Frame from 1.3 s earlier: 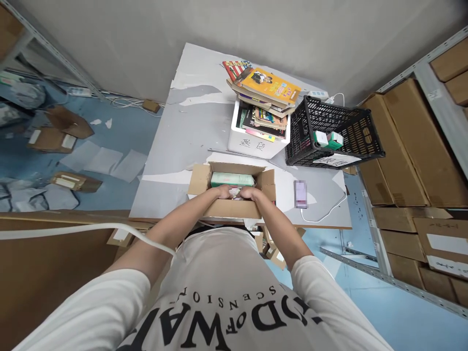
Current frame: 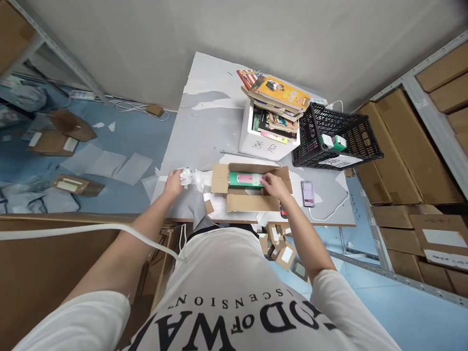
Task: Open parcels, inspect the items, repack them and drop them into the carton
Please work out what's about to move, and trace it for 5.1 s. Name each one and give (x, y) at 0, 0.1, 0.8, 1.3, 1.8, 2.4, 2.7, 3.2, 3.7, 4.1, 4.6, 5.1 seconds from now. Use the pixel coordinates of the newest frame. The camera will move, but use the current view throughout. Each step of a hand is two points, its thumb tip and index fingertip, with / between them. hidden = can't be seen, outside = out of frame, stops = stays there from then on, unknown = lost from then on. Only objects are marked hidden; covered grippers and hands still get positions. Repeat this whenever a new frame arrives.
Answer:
small brown cardboard shipping box: (249, 188) (248, 188) (258, 184) (259, 182) (256, 167) (261, 160) stops
green and white product box: (246, 179) (246, 179) (248, 181) (251, 181) (279, 159) (255, 193) (251, 193) (250, 196) stops
left hand: (184, 183)/(184, 173) (189, 191)/(187, 176) (240, 206)/(243, 197) (238, 199)/(239, 199) (237, 179)/(239, 182) (242, 190)/(247, 178) (250, 212)/(246, 186) (253, 210)/(250, 186) (253, 211)/(247, 185) (252, 212)/(255, 195) (251, 212)/(251, 191) (249, 215)/(246, 196)
right hand: (260, 181)/(260, 181) (265, 187)/(265, 186) (235, 185)/(227, 178) (240, 187)/(232, 183) (282, 172)/(287, 160) (255, 200)/(260, 192) (249, 202)/(255, 192) (254, 204)/(254, 199) (262, 184)/(260, 178) (261, 200)/(253, 194) (258, 205)/(248, 194) (264, 212)/(258, 207)

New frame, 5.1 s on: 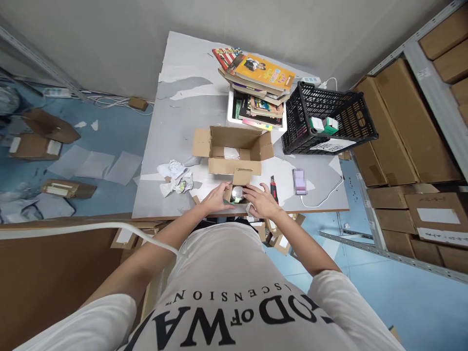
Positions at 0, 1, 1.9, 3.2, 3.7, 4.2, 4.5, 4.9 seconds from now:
green and white product box: (235, 193) (237, 190) (235, 181) stops
light green bottle: (237, 193) (243, 187) (256, 179) (257, 182) (257, 182) (257, 181) (255, 180) (253, 182)
left hand: (234, 209)/(230, 191) (239, 204)/(229, 187) (258, 214)/(243, 189) (235, 195)/(252, 196) (252, 214)/(241, 196) (230, 196)/(252, 199) (228, 196)/(249, 195) (225, 198)/(247, 197)
right hand: (249, 206)/(242, 200) (244, 197)/(245, 186) (270, 148)/(266, 145) (289, 163)/(277, 147) (273, 157)/(274, 152) (298, 160)/(277, 151) (281, 155)/(277, 152) (278, 158)/(273, 153)

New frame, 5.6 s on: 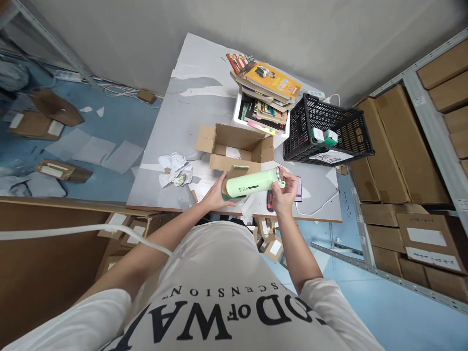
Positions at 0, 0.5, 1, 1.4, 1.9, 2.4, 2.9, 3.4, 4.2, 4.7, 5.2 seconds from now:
green and white product box: (233, 181) (235, 189) (233, 194) (235, 194) (238, 191) (241, 187) (240, 183) (242, 183) (245, 185) (320, 154) (385, 133)
light green bottle: (254, 182) (244, 188) (235, 193) hidden hidden hidden hidden hidden hidden hidden hidden
left hand: (236, 206)/(227, 172) (236, 202)/(232, 181) (234, 205)/(228, 186) (239, 207)/(231, 190) (236, 202)/(235, 191) (233, 201)/(234, 193) (234, 199)/(232, 182) (235, 200)/(233, 183) (233, 200)/(230, 185) (228, 200)/(225, 192) (220, 208)/(216, 203)
right hand: (275, 183)/(283, 176) (240, 194)/(243, 186) (235, 197)/(237, 189) (239, 199)/(240, 192) (246, 201)/(248, 190) (249, 179)/(247, 168) (238, 196)/(237, 193) (235, 205)/(236, 195) (235, 203)/(234, 193) (286, 186)/(292, 178) (378, 137)/(396, 137)

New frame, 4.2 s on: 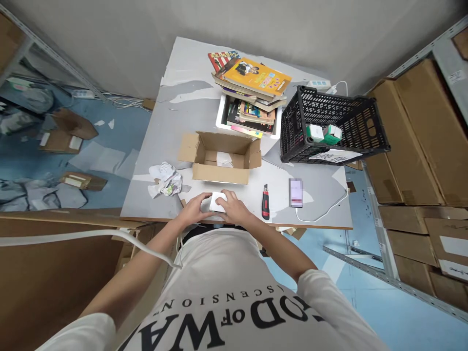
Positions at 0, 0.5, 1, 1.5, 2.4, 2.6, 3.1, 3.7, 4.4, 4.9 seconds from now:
small brown cardboard shipping box: (222, 158) (222, 158) (222, 158) (222, 158) (221, 159) (220, 160) (215, 185) (216, 185) (216, 192) (217, 193)
green and white product box: (216, 203) (253, 188) (391, 132) (346, 136) (325, 121) stops
left hand: (215, 213)/(213, 196) (210, 213)/(209, 204) (203, 222)/(201, 215) (195, 234)/(193, 227) (201, 182)/(198, 168) (200, 181)/(200, 172) (193, 191)/(191, 184) (186, 211)/(188, 196) (190, 193)/(186, 189) (202, 203)/(207, 200)
right hand: (218, 216)/(216, 205) (261, 204)/(268, 194) (389, 133)/(414, 132) (335, 141)/(353, 137) (244, 179)/(246, 169) (240, 181)/(242, 173) (237, 188)/(238, 188) (241, 212)/(243, 201) (243, 193)/(245, 199) (256, 200)/(262, 199)

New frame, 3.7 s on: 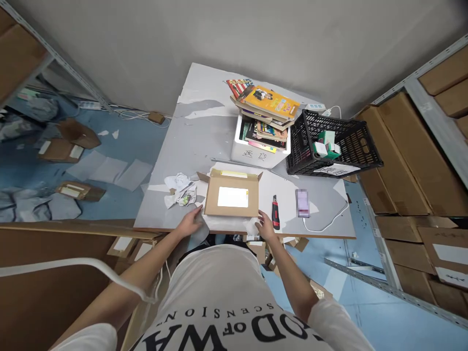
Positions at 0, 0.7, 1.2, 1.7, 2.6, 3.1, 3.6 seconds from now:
small brown cardboard shipping box: (233, 194) (235, 201) (235, 202) (233, 200) (232, 203) (234, 200) (236, 201)
red and black utility knife: (275, 213) (275, 213) (276, 205) (265, 188) (248, 201) (296, 205) (278, 209)
left hand: (205, 219)/(205, 205) (215, 201)/(209, 197) (224, 210)/(228, 208) (228, 216)/(233, 213) (228, 217)/(233, 214) (229, 216)/(234, 214) (230, 221)/(235, 213)
right hand: (257, 220)/(257, 209) (263, 201)/(263, 207) (270, 209)/(274, 207) (260, 202)/(256, 187) (263, 206)/(245, 203) (306, 213)/(294, 201) (276, 219)/(280, 211)

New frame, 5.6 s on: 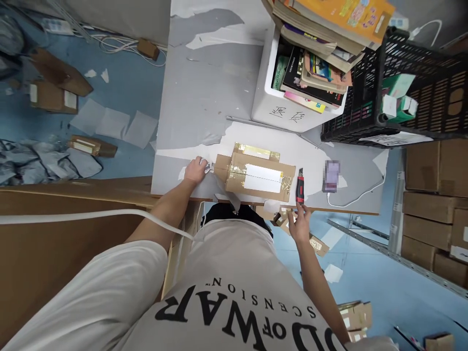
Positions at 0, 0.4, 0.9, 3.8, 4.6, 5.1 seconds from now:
crumpled white packing paper: (205, 167) (201, 175) (212, 191) hidden hidden hidden
left hand: (206, 168)/(207, 164) (207, 164)/(207, 162) (224, 177)/(221, 174) (308, 219)/(301, 216) (184, 225)/(177, 217) (116, 294)/(117, 284)
right hand: (291, 213)/(296, 202) (290, 204)/(294, 191) (276, 208)/(271, 205) (323, 240)/(324, 236) (266, 163)/(265, 157) (177, 225)/(181, 216)

